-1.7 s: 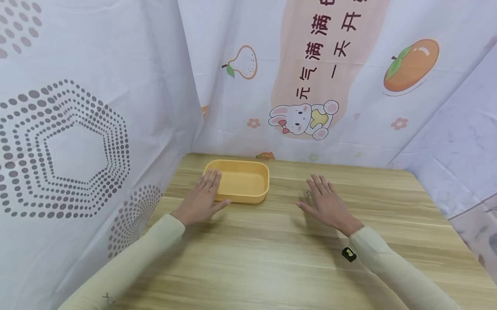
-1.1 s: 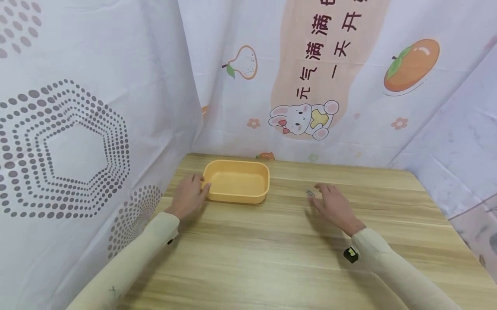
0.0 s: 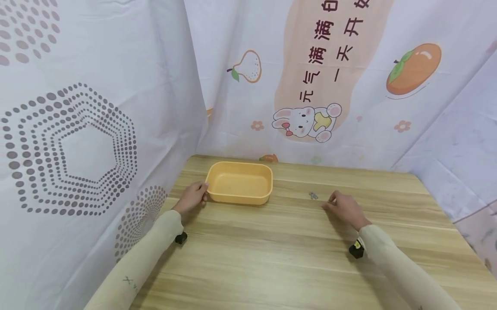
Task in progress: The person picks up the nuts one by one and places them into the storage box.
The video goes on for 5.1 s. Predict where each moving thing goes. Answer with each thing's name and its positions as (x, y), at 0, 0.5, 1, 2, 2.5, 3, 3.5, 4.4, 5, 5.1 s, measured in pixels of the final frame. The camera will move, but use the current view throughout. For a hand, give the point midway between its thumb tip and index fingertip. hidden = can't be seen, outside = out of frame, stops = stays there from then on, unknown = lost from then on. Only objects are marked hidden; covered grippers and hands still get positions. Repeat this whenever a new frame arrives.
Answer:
right hand: (327, 205) (326, 205) (323, 202) (317, 200) (317, 201) (317, 202) (319, 202) (316, 198) (311, 196) (310, 195)

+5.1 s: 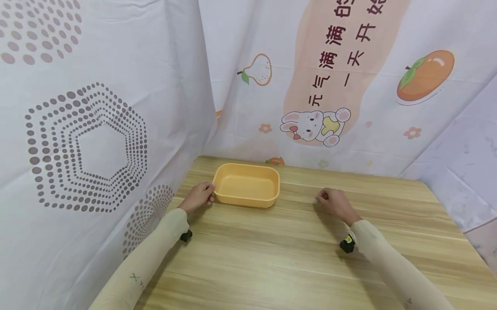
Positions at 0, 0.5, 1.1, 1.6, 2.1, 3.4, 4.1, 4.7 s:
small metal nut: hidden (312, 196) (306, 195) (302, 194) (296, 194) (283, 191) (277, 191) (277, 191)
right hand: (317, 199) (313, 198) (308, 196) (302, 196) (296, 196) (282, 193) (276, 194) (275, 194)

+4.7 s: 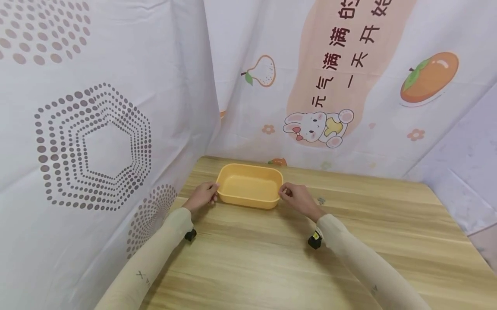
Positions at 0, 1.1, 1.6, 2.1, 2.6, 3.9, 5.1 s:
small metal nut: (280, 191) (254, 187) stops
right hand: (278, 195) (280, 195) (293, 197) (303, 199) (315, 201) (342, 207) (324, 203)

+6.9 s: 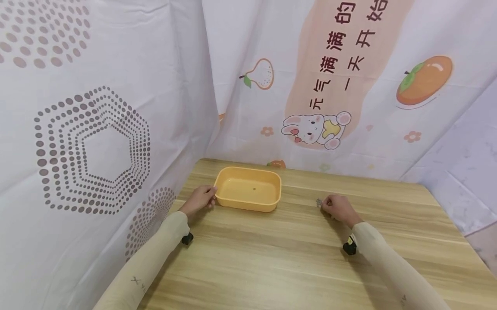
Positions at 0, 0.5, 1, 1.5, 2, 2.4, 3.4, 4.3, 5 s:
small metal nut: hidden hidden hidden hidden hidden hidden (310, 199) (302, 198) (293, 197)
right hand: (323, 208) (324, 207) (325, 206) (321, 204) (320, 202) (318, 201) (311, 201) (303, 200) (294, 199)

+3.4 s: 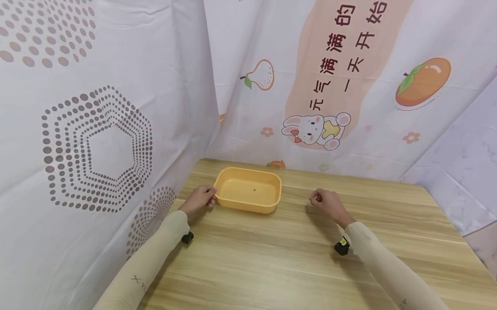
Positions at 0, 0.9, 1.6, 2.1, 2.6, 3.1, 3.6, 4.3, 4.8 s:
small metal nut: (310, 199) (302, 198) (293, 196) (289, 196) (285, 196) (282, 197) (279, 196) (237, 196) (237, 196)
right hand: (311, 200) (303, 199) (294, 199) (288, 197) (284, 198) (281, 199) (277, 199) (280, 200) (293, 203)

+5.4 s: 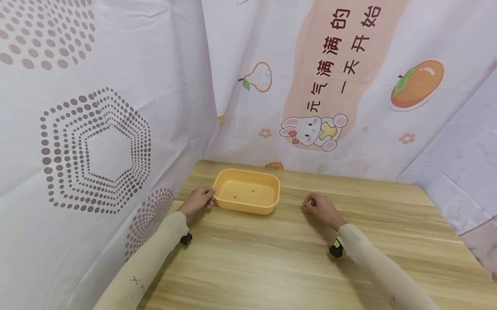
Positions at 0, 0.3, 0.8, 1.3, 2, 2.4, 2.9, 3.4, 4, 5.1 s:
right hand: (303, 206) (309, 205) (316, 206) (320, 208) (317, 206) stops

